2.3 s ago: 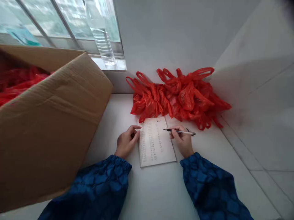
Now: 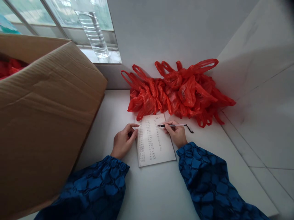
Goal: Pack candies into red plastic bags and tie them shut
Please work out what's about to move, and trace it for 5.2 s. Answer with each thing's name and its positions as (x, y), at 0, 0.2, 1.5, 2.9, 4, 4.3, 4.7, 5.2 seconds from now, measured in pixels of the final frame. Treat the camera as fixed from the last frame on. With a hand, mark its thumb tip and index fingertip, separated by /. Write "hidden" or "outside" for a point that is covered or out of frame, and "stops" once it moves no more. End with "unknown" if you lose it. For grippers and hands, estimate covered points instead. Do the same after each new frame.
black and clear pen: (171, 125) (171, 125) (173, 130) (174, 134) (175, 136) (176, 136) (201, 139) (189, 142)
right hand: (166, 124)/(164, 125) (165, 124)/(164, 125) (166, 129)/(165, 130) (167, 133)/(166, 135) (167, 136)/(167, 137) (169, 134)/(169, 136) (195, 134)/(191, 129) (193, 148)/(181, 138)

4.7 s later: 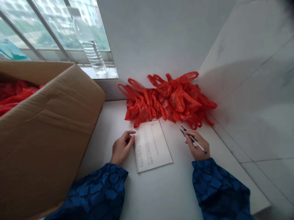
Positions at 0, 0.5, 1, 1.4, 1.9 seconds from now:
black and clear pen: (193, 141) (184, 145) (181, 152) (170, 143) (170, 140)
left hand: (134, 136)/(135, 134) (133, 137)/(133, 132) (131, 142)/(132, 138) (133, 142)/(133, 138) (134, 142)/(134, 139)
right hand: (187, 137)/(184, 133) (188, 150)/(177, 141) (174, 148)/(172, 143) (158, 141)/(156, 139) (158, 142)/(157, 144)

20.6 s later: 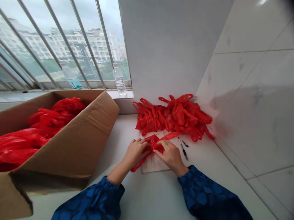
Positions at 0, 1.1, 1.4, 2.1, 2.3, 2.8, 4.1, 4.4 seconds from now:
red plastic bag: (152, 145) (154, 151) (151, 152) (152, 153) (152, 150) (152, 145) (151, 148) (152, 145)
left hand: (150, 151)/(150, 149) (149, 142)/(149, 143) (150, 143)/(150, 140) (151, 144)/(151, 145) (152, 139)/(152, 140) (144, 137)/(143, 139) (147, 137)/(146, 140) (143, 135)/(143, 134)
right hand: (157, 149)/(157, 146) (164, 144)/(162, 145) (165, 145)/(164, 145) (161, 146)/(163, 147) (156, 143)/(155, 138) (162, 138)/(161, 136) (160, 137)/(162, 139) (168, 136)/(169, 137)

